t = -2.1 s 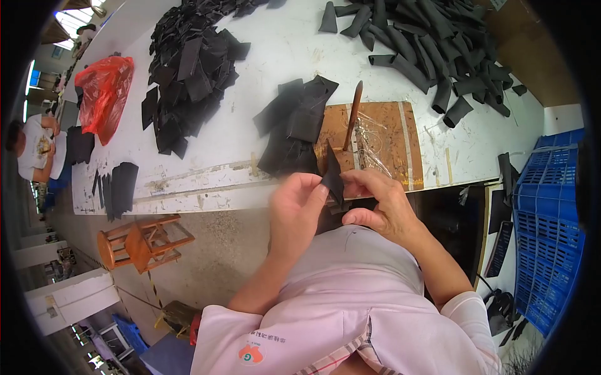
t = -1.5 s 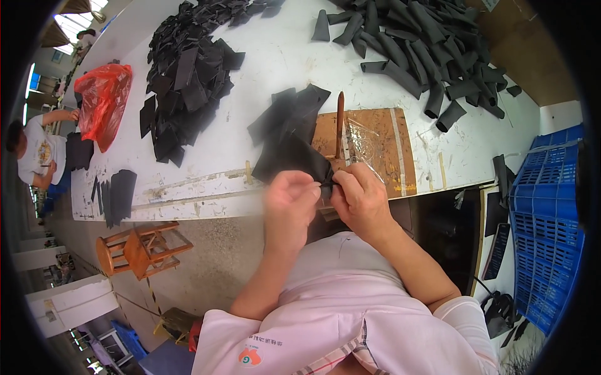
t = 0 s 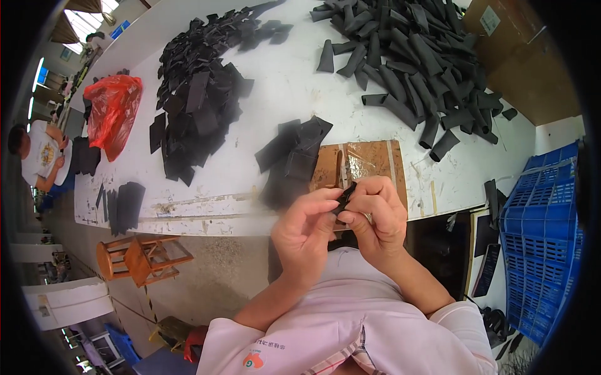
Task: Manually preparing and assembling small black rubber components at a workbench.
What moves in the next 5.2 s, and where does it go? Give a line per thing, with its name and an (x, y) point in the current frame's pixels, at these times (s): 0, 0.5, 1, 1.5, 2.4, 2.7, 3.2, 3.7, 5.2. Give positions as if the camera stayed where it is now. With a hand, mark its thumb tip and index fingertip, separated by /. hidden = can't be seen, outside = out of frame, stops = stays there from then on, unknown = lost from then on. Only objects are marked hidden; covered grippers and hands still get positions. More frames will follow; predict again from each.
black rubber sleeve: (344, 200) (333, 218) (335, 154) (329, 162) (332, 170) (316, 160) (345, 181) (343, 170) (325, 174)
left hand: (330, 210)/(331, 201) (302, 200)/(333, 161) (307, 148)/(317, 125) (310, 158)/(327, 127) (313, 164)/(325, 144) (297, 151)/(312, 132) (338, 177)/(324, 155) (330, 168)/(332, 163) (293, 161)/(306, 157)
right hand: (344, 212)/(351, 210) (348, 182)/(358, 192) (348, 130)/(353, 153) (343, 138)/(348, 157) (340, 154)/(346, 171) (330, 145)/(336, 163) (337, 158)/(345, 172) (350, 172)/(358, 164) (335, 189)/(350, 185)

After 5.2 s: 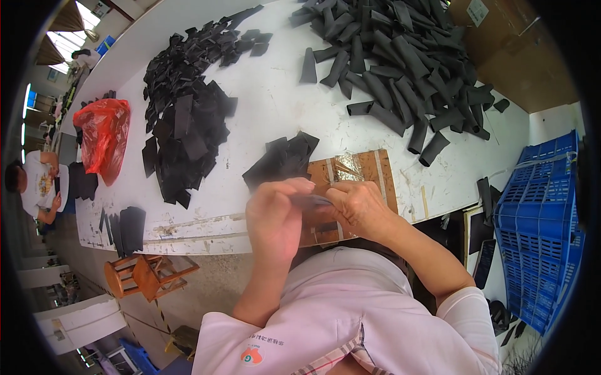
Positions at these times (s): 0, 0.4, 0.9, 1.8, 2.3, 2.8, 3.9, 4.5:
black rubber sleeve: hidden hidden hidden (310, 259) (329, 250) (336, 242) (328, 218) (324, 213)
left hand: (278, 200)/(290, 193) (270, 178)/(274, 173) (249, 175)/(243, 172) (306, 233)/(320, 234) (314, 230)/(320, 226) (316, 238)/(319, 239) (321, 244)/(320, 239) (319, 226)/(316, 219)
right hand: (323, 210)/(337, 205) (331, 203)/(342, 199) (334, 220)/(337, 228) (317, 272)/(309, 251) (332, 247)/(334, 235) (334, 244)/(340, 230) (343, 223)/(349, 211) (340, 221)/(338, 217)

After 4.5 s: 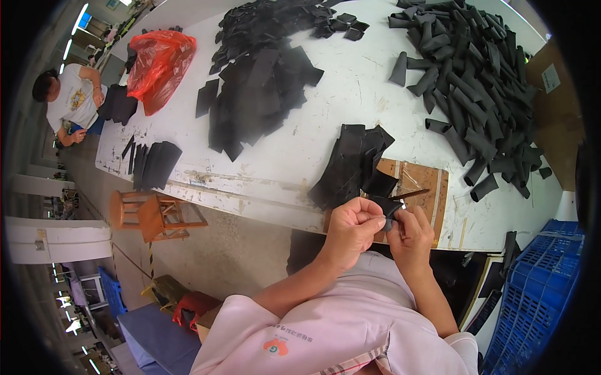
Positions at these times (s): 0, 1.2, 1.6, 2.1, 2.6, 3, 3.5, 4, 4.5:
black rubber sleeve: (386, 211) (412, 223) (395, 187) (386, 202) (411, 201) (397, 198) (405, 204) (386, 197) (388, 182)
left hand: (379, 222)/(378, 215) (403, 212)/(411, 191) (382, 174)/(402, 159) (376, 182)/(396, 164) (401, 197)/(407, 188) (401, 196)/(401, 184) (419, 209)/(424, 197) (383, 188)/(385, 185) (364, 160)/(364, 156)
right hand: (395, 224)/(396, 219) (426, 206)/(426, 215) (418, 172)/(413, 190) (405, 179)/(403, 195) (410, 189)/(411, 183) (396, 211)/(404, 205) (396, 209)/(404, 202) (384, 209)/(402, 209) (421, 198)/(424, 210)

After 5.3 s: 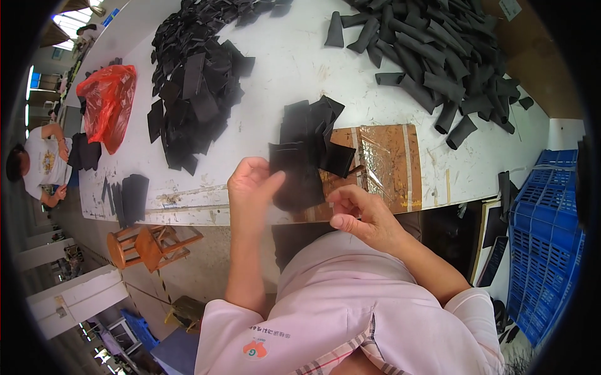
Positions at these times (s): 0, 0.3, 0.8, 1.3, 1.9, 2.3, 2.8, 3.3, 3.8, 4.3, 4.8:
black rubber sleeve: (296, 176) (339, 214) (376, 207) (358, 187) (349, 204) (353, 193) (346, 207) (356, 216) (349, 207) (347, 198) (344, 164)
left hand: (282, 177)/(274, 170) (319, 196)/(323, 180) (335, 219)/(345, 205) (345, 207)/(342, 203) (346, 210)/(346, 186) (339, 201)/(336, 178) (342, 227)/(349, 191) (345, 220)/(349, 187) (338, 209)/(343, 195) (321, 182)/(360, 144) (322, 157)/(336, 133)
right hand: (332, 221)/(334, 203) (344, 217)/(341, 204) (390, 201)/(383, 190) (360, 219)/(368, 201) (362, 205)/(359, 202) (368, 192)/(363, 198) (404, 195)/(399, 204) (368, 208)/(368, 208) (358, 204)/(363, 208) (370, 170)/(374, 183) (360, 150)/(363, 173)

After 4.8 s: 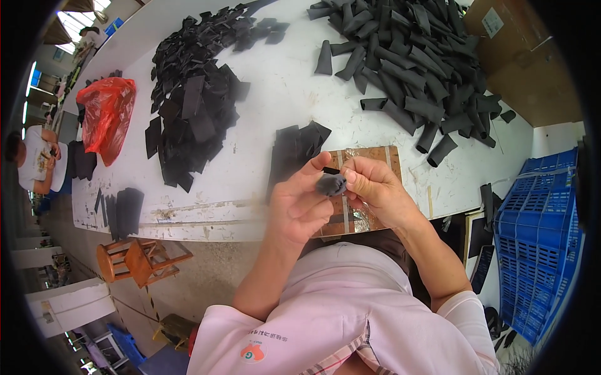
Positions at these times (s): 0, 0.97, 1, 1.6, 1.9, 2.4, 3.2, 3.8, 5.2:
black rubber sleeve: (331, 183) (349, 192) (346, 191) (322, 182) (341, 186) (339, 189) (337, 183) (338, 188) (344, 183)
left hand: (311, 176)/(323, 155) (329, 183)/(327, 182) (324, 183)/(323, 183) (312, 184)/(310, 186) (332, 188)/(328, 189) (331, 190)/(330, 188) (328, 184)/(323, 186) (333, 185)/(332, 178) (348, 185)/(347, 178)
right hand: (344, 170)/(348, 191) (336, 217)/(343, 180) (337, 213)/(345, 179) (349, 196)/(357, 188) (351, 197)/(362, 189) (351, 198)/(359, 194) (345, 195)/(361, 193) (348, 201)/(355, 196) (340, 197)/(348, 192)

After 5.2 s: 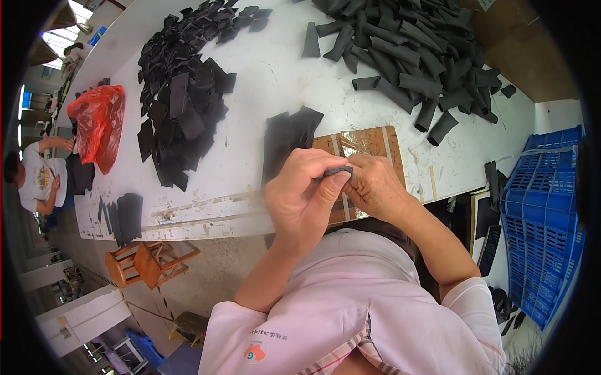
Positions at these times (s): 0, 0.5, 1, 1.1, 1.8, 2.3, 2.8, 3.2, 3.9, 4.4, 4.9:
black rubber sleeve: (337, 172) (313, 182) (411, 86) (413, 36) hidden hidden hidden hidden hidden hidden hidden
black rubber sleeve: hidden hidden (290, 182) (290, 182) (268, 166) (349, 234) (332, 204) (336, 195) (336, 197) (337, 196) (331, 192)
left hand: (340, 174)/(339, 167) (286, 174)/(296, 172) (265, 136)/(259, 131) (264, 126)/(251, 124) (237, 170)/(231, 163) (293, 201)/(310, 194) (316, 214)/(317, 210) (319, 205)/(318, 203) (323, 212)/(322, 192) (330, 209)/(331, 199) (315, 198)/(310, 188)
right hand: (335, 186)/(344, 180) (330, 187)/(349, 184) (379, 106)/(368, 128) (398, 72)/(373, 94) (321, 226)/(328, 211) (344, 226)/(344, 220) (346, 203)/(351, 187) (337, 210)/(337, 200) (346, 200)/(342, 202) (342, 200)/(346, 199) (333, 189)/(344, 187)

